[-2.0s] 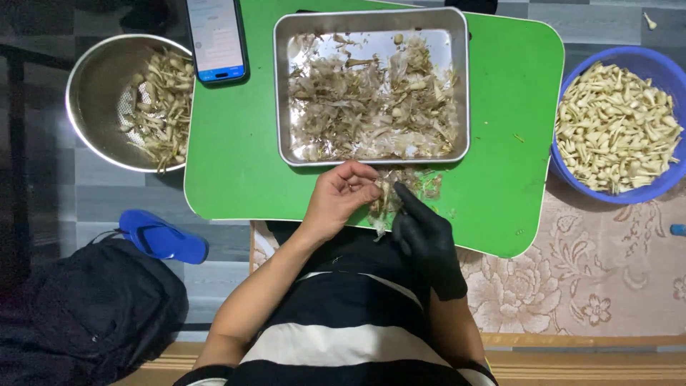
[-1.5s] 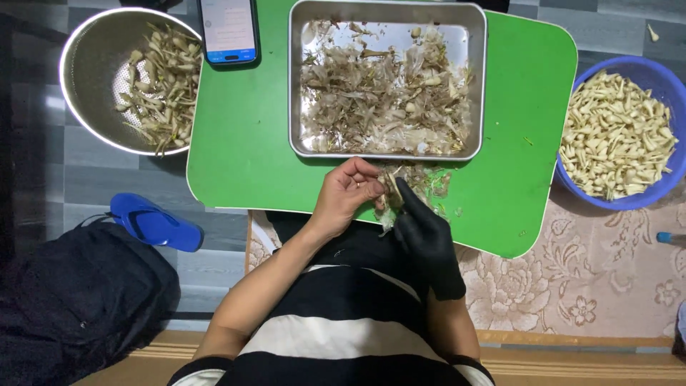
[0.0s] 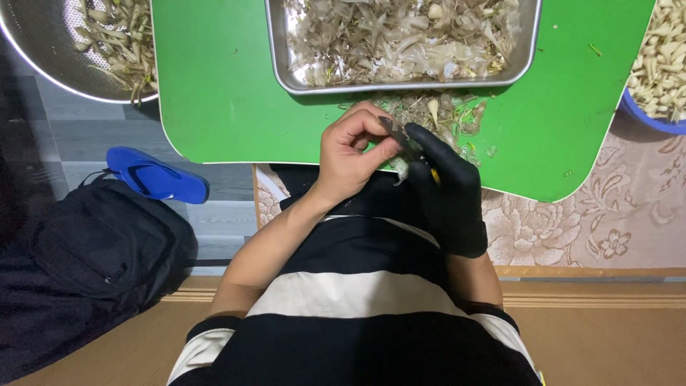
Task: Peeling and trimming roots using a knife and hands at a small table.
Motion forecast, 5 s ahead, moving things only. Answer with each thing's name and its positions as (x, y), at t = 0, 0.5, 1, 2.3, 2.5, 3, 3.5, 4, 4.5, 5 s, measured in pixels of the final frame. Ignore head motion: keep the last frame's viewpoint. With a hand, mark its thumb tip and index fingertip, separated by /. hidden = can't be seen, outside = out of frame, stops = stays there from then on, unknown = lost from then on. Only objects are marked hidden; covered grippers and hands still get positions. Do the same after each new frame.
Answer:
yellow-handled knife: (413, 153) (420, 140) (406, 162) (420, 146) (427, 145) (447, 152) (448, 153) (408, 159) hidden hidden
small pale root bulb: (392, 135) (412, 154) (394, 138) (395, 158) (391, 148) (402, 133) (393, 140) (397, 146) (391, 145) (391, 147)
left hand: (405, 142)/(391, 138) (417, 163)/(406, 157) (395, 146)/(386, 134) (410, 168)/(402, 157) (404, 159)/(402, 144) (397, 135)/(400, 125) (397, 147)/(392, 131) (396, 153)/(391, 134) (396, 151)/(387, 141) (391, 154)/(381, 144)
right hand: (409, 162)/(411, 133) (420, 148)/(431, 137) (405, 172)/(409, 125) (421, 160)/(424, 137) (433, 160)/(428, 123) (451, 154)/(441, 121) (454, 155)/(442, 127) (405, 176)/(403, 136) (401, 176)/(403, 138) (395, 170)/(399, 135)

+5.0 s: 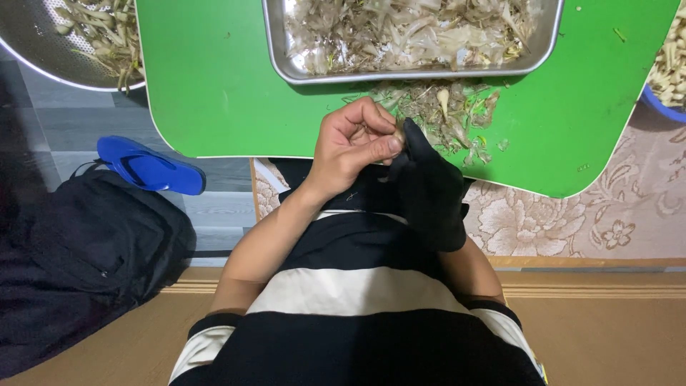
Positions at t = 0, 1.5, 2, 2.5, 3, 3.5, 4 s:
yellow-handled knife: hidden (409, 129) (425, 138) (446, 131) (407, 153) (407, 154) (419, 141)
small pale root bulb: (398, 135) (401, 119) (390, 107) (391, 109) (392, 120) stops
left hand: (398, 143)/(387, 131) (412, 137)/(393, 116) (385, 114)/(382, 106) (379, 103)/(383, 98) (381, 110)/(392, 103) (373, 115)/(394, 107) (377, 105)/(402, 102)
right hand: (400, 159)/(406, 122) (408, 157)/(407, 115) (421, 153)/(430, 108) (412, 150)/(412, 108) (418, 165)/(408, 127) (416, 172)/(403, 128) (423, 156)/(417, 119)

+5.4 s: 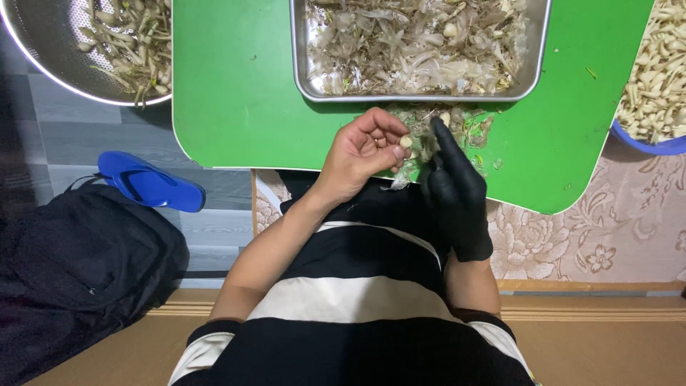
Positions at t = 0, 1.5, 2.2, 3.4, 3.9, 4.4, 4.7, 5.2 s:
yellow-handled knife: (430, 155) (403, 165) (410, 169) (411, 165) (454, 147) (415, 160) (398, 173) (402, 168)
small pale root bulb: (406, 143) (396, 135) (396, 138) (401, 139) (398, 140) (387, 146) stops
left hand: (403, 151)/(403, 130) (393, 132)/(393, 117) (393, 135)/(388, 124) (395, 133)/(407, 118) (399, 147)/(406, 127) (384, 149)/(384, 130) (381, 148)/(379, 133) (382, 148)/(378, 133)
right hand: (434, 173)/(439, 126) (415, 190)/(402, 151) (417, 187)/(403, 148) (422, 178)/(412, 144) (464, 164)/(464, 124) (429, 180)/(412, 142) (404, 193)/(396, 151) (410, 192)/(402, 148)

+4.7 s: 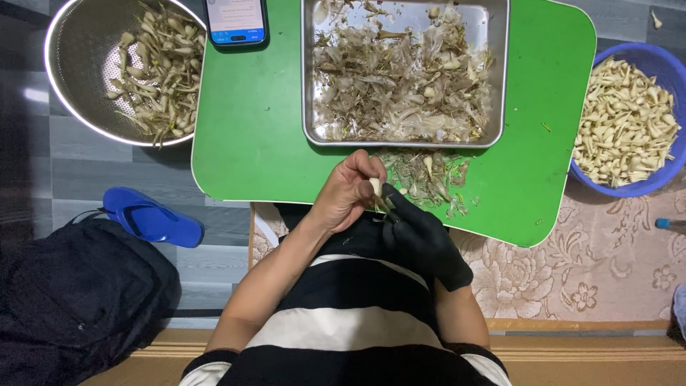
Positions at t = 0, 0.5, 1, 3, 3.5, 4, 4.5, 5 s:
yellow-handled knife: (387, 209) (390, 205) (412, 192) (452, 199) (404, 199) (405, 197) (403, 199) (434, 168)
left hand: (373, 187)/(371, 176) (373, 187)/(370, 176) (375, 187)/(371, 176) (398, 184)/(396, 177) (397, 187)/(395, 176) (395, 189)/(394, 183) (398, 191)/(394, 191) (399, 194)/(390, 183)
right hand: (393, 227)/(384, 191) (397, 226)/(390, 188) (415, 202)/(415, 168) (442, 198)/(442, 183) (407, 216)/(411, 176) (408, 212)/(408, 186) (405, 208)/(408, 193) (425, 195)/(420, 179)

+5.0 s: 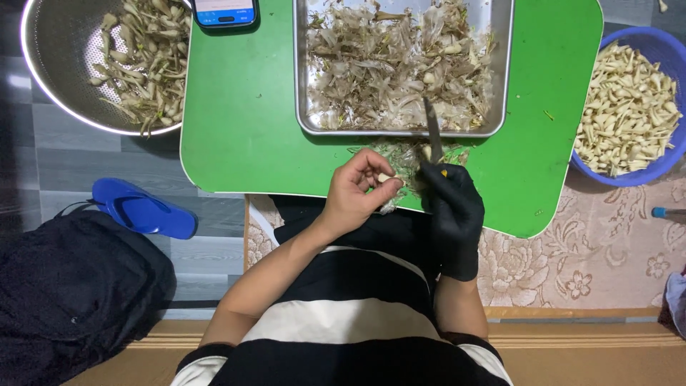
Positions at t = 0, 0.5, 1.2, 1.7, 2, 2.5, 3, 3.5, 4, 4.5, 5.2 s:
yellow-handled knife: (438, 157) (411, 189) (406, 194) (407, 193) (404, 192) (405, 190) (404, 187) (403, 185) (428, 170) (462, 163) (517, 192)
small pale root bulb: (384, 178) (387, 168) (395, 173) (397, 175) (395, 175) (396, 174) (398, 176) (399, 177) (401, 179) (395, 181) (496, 179)
left hand: (401, 184)/(391, 172) (391, 171)/(399, 153) (397, 182)/(397, 160) (396, 183)/(395, 164) (396, 185)/(393, 169) (396, 183)/(394, 171) (400, 179)/(396, 173) (400, 178)/(392, 179) (405, 183)/(397, 177) (406, 188)/(399, 177) (407, 180)/(407, 172)
right hand: (428, 185)/(424, 168) (416, 200)/(410, 171) (409, 207)/(407, 173) (412, 206)/(407, 177) (411, 205)/(406, 178) (409, 201)/(406, 177) (409, 195)/(408, 174) (407, 196)/(409, 177) (431, 184)/(431, 162) (438, 175)/(443, 179) (493, 177)/(504, 170)

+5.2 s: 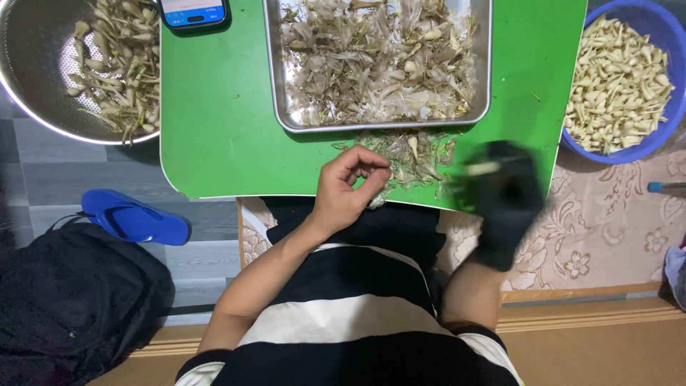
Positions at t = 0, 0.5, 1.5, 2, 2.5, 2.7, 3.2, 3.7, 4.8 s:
yellow-handled knife: (504, 180) (648, 184) (410, 181) (396, 182) (394, 205) (387, 204) (391, 186) (389, 183) (422, 172)
small root bulb with brownish skin: (413, 145) (404, 150) (385, 161) (377, 164) (368, 170) (369, 172) (374, 174) (378, 178) (384, 173)
left hand: (392, 175)/(391, 166) (406, 157)/(414, 140) (390, 163)/(393, 156) (384, 171)/(383, 157) (362, 167)/(373, 153) (364, 165)/(373, 155) (368, 161)/(378, 156) (383, 186)/(385, 141) (378, 183)/(382, 153)
right hand: (479, 166)/(490, 158) (633, 167)/(668, 154) (414, 197)/(412, 155) (407, 196)/(394, 168) (399, 218)/(388, 186) (393, 212)/(379, 185) (405, 196)/(393, 176) (396, 198)/(389, 173) (423, 182)/(423, 148)

